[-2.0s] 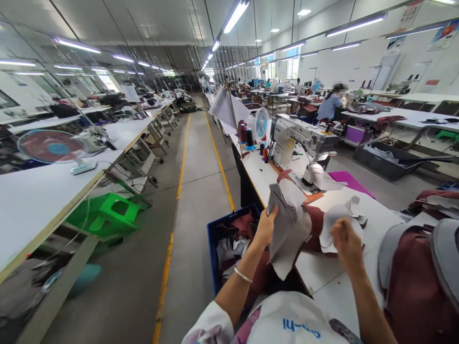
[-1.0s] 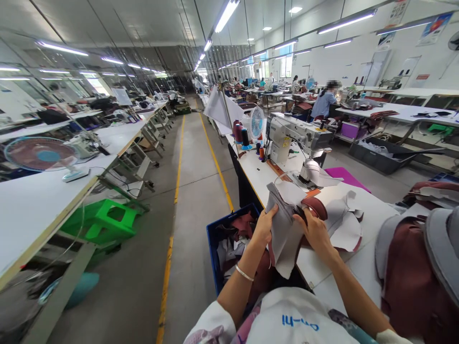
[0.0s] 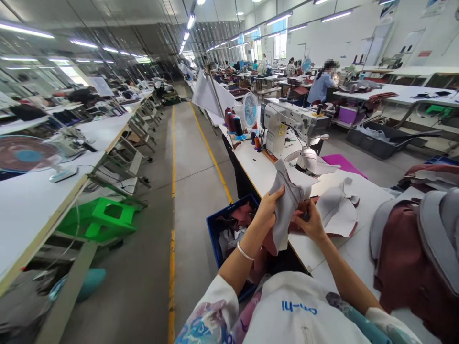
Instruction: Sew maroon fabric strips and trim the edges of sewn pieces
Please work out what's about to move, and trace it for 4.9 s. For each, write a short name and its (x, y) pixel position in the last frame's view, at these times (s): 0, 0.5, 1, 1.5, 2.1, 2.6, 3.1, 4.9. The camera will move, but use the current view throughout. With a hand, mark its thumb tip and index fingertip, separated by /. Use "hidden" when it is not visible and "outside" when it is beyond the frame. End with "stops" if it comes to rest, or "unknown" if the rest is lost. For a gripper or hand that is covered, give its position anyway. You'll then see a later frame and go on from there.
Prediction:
blue-handled thread snips: (304, 213) (408, 154) (321, 237) (313, 231) (306, 216) (300, 211) (306, 222) (289, 216)
maroon and grey sewn fabric piece: (288, 203) (377, 139) (334, 201) stops
maroon and grey sewn fabric piece: hidden (294, 240) (292, 245) (291, 245) (285, 231) (287, 234) (278, 229) (273, 228)
left hand: (286, 187)/(287, 186) (315, 240)/(313, 220) (305, 227)/(306, 225) (304, 229)/(305, 228) (283, 207)/(283, 204) (287, 212)/(290, 208) (283, 200)/(282, 199) (282, 203)/(276, 208)
right hand: (291, 218)/(299, 209) (380, 145)/(403, 153) (320, 225)/(319, 240) (312, 222)/(312, 235) (303, 221)/(306, 222) (297, 218)/(297, 214) (292, 227)/(299, 215) (289, 220)/(291, 224)

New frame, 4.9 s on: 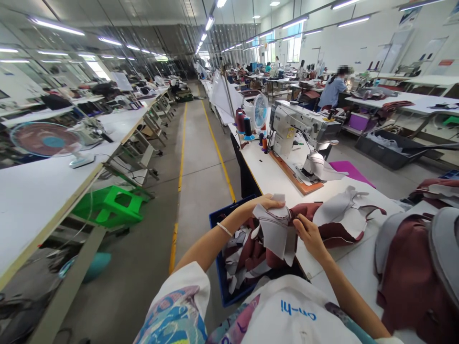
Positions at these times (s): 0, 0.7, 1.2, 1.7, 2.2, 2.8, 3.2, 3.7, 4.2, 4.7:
blue-handled thread snips: (293, 219) (382, 180) (360, 222) (326, 242) (322, 236) (317, 226) (335, 214) (325, 212) (328, 214) (311, 213)
maroon and grey sewn fabric piece: (276, 229) (323, 197) (348, 206) stops
maroon and grey sewn fabric piece: hidden hidden (315, 251) (313, 259) (307, 248) (301, 242) (304, 238) (307, 217) (288, 214) (291, 211)
left hand: (288, 205)/(281, 209) (306, 211)/(306, 216) (317, 246)/(310, 242) (316, 254)/(311, 249) (309, 243)/(302, 241) (306, 235)/(302, 232) (304, 235)/(303, 230) (303, 234)/(300, 206) (282, 203)/(285, 205) (285, 203)/(288, 202)
right hand: (293, 223)/(295, 227) (351, 176)/(365, 181) (357, 205)/(352, 219) (318, 233)/(325, 246) unknown

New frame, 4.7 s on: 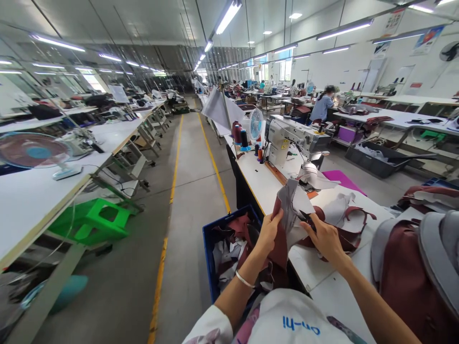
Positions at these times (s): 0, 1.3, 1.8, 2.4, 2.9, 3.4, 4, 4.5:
blue-handled thread snips: (308, 220) hidden (318, 244) (311, 242) (315, 234) (302, 229) (304, 230) (320, 229)
maroon and grey sewn fabric piece: (289, 218) (354, 200) (332, 212) stops
maroon and grey sewn fabric piece: hidden (292, 250) (293, 256) (288, 259) (289, 250) (288, 247) (287, 249) (286, 245)
left hand: (283, 211)/(285, 209) (307, 241)/(310, 238) (305, 241)/(305, 234) (302, 243)/(299, 234) (298, 237)/(294, 229) (297, 237)/(295, 228) (298, 238)/(297, 229) (294, 242)/(297, 232)
right hand: (302, 225)/(306, 221) (381, 174)/(381, 181) (311, 233)/(312, 246) (307, 234)/(308, 245) (312, 235)/(315, 243) (302, 233)/(307, 237) (302, 236)/(306, 238) (309, 230)/(313, 233)

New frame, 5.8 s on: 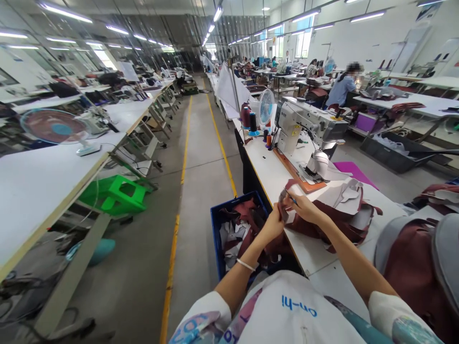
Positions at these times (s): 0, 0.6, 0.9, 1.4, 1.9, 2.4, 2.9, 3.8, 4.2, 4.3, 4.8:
blue-handled thread snips: (293, 200) (299, 218) (296, 212) (295, 213) (300, 220) (316, 225) (327, 229) (314, 230) (312, 226) stops
maroon and grey sewn fabric piece: (286, 210) (277, 210) (278, 209) (282, 207) (293, 195) (380, 177) (337, 185) stops
maroon and grey sewn fabric piece: hidden hidden hidden hidden hidden (309, 231) (304, 240) (300, 230) (299, 232) stops
left hand: (285, 219)/(286, 205) (277, 203)/(276, 199) (279, 204)/(277, 195) (280, 202)/(278, 193) (288, 189)/(286, 183) (311, 228)/(312, 225) (308, 231)/(308, 230) (308, 229)/(303, 215) (309, 228)/(309, 213) stops
right hand: (283, 200)/(285, 203) (295, 222)/(300, 222) (296, 216)/(299, 216) (292, 218)/(295, 217) (284, 221)/(296, 221) (401, 167)/(416, 176) (328, 219)/(328, 231) (315, 232)/(317, 240) (310, 231)/(313, 232) (310, 230)/(314, 232) (314, 232)/(317, 234)

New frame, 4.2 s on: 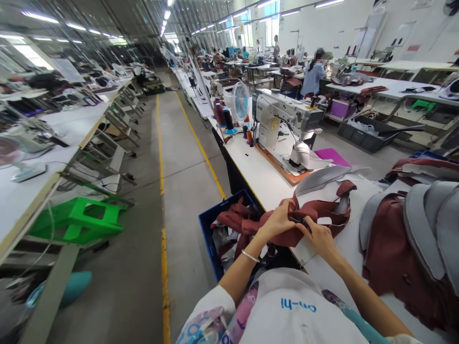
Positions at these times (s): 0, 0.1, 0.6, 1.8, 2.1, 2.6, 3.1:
blue-handled thread snips: (300, 220) (300, 220) (302, 220) (300, 220) (321, 217) (324, 198) (332, 215)
maroon and grey sewn fabric piece: (288, 228) (288, 229) (290, 231) (289, 232) (294, 227) (300, 219) (294, 198)
left hand: (297, 223)/(295, 208) (299, 223)/(296, 208) (300, 225)/(298, 208) (303, 227)/(298, 209) (305, 231)/(297, 210) (302, 239)/(294, 204) (282, 203)/(283, 209)
right hand: (298, 225)/(302, 225) (299, 225)/(303, 225) (302, 226)/(306, 227) (301, 226)/(304, 225) (313, 217)/(314, 218) (307, 203)/(321, 207) (312, 212)/(314, 213)

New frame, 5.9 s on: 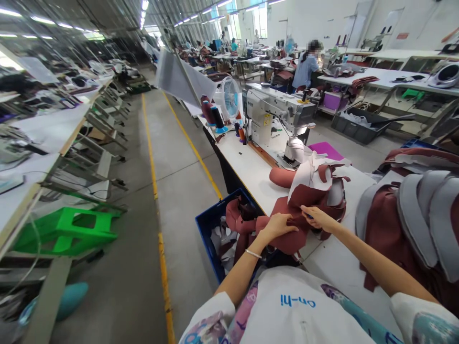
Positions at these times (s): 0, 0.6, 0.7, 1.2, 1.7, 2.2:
blue-handled thread snips: (306, 215) (301, 222) (300, 221) (301, 222) (322, 213) (302, 215)
maroon and grey sewn fabric piece: (289, 236) (286, 234) (286, 234) (287, 237) (294, 216) (289, 197)
left hand: (298, 230)/(292, 223) (286, 216)/(286, 214) (286, 216)/(286, 216) (288, 219)/(288, 220) (295, 230)/(291, 201) (277, 200)/(270, 210)
right hand: (300, 206)/(306, 218) (298, 226)/(301, 225) (296, 227)/(300, 224) (302, 225)/(305, 226) (305, 210)/(317, 217) (295, 221)/(301, 217)

